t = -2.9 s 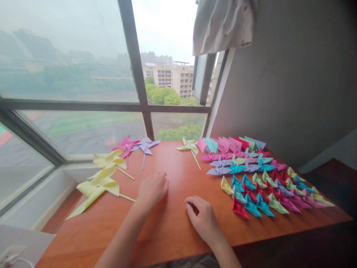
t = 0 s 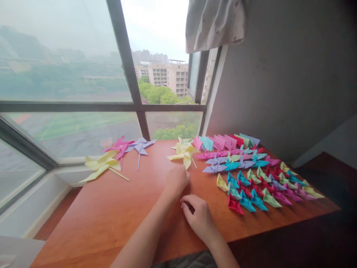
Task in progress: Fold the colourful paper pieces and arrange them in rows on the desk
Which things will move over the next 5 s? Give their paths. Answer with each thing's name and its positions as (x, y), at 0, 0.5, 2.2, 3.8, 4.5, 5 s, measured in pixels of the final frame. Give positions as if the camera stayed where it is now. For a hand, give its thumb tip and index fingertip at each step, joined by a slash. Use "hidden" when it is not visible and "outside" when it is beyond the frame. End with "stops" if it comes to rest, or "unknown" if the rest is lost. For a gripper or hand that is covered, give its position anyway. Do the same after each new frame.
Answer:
lavender paper pinwheel: (140, 145) (140, 145) (147, 147) (186, 166) stops
left hand: (184, 172)/(183, 175) (189, 172)/(187, 174) (140, 168)/(139, 170) (193, 198)/(193, 198) (144, 178)/(142, 181) (116, 176)/(113, 180)
right hand: (186, 205)/(180, 205) (187, 205)/(182, 208) (186, 205)/(180, 205) (198, 199)/(193, 197) (196, 199)/(191, 197) (195, 199)/(191, 197)

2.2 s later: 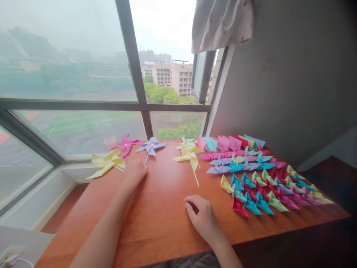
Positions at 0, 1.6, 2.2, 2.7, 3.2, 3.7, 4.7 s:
lavender paper pinwheel: (152, 146) (190, 165) stops
yellow paper pinwheel: (109, 162) (109, 162) (109, 162) (108, 162) (109, 160) (110, 159) (179, 137)
left hand: (144, 166)/(144, 168) (197, 198)/(197, 198) (148, 176)/(146, 179) (121, 173)/(118, 178) (122, 175)/(116, 176) (113, 179)/(108, 182) (183, 169)/(180, 176)
right hand: (190, 204)/(184, 204) (202, 199)/(197, 197) (200, 199)/(196, 197) (199, 199)/(195, 197) (199, 199)/(194, 198) (198, 199)/(194, 197) (185, 185)/(181, 184)

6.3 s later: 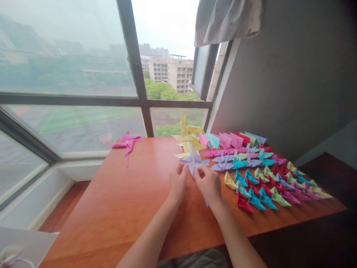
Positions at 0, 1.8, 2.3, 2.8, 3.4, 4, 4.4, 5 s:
yellow paper pinwheel: (188, 135) (191, 141) stops
pink paper pinwheel: (127, 141) hidden (134, 143) (132, 143) (131, 144) (156, 135) (190, 150) (196, 158)
right hand: (196, 171)/(196, 175) (201, 175)/(200, 182) (201, 175)/(200, 181) (201, 164)/(200, 162) (189, 166)/(184, 163) (188, 178)/(183, 175) (193, 190)/(189, 182) (207, 191)/(204, 185)

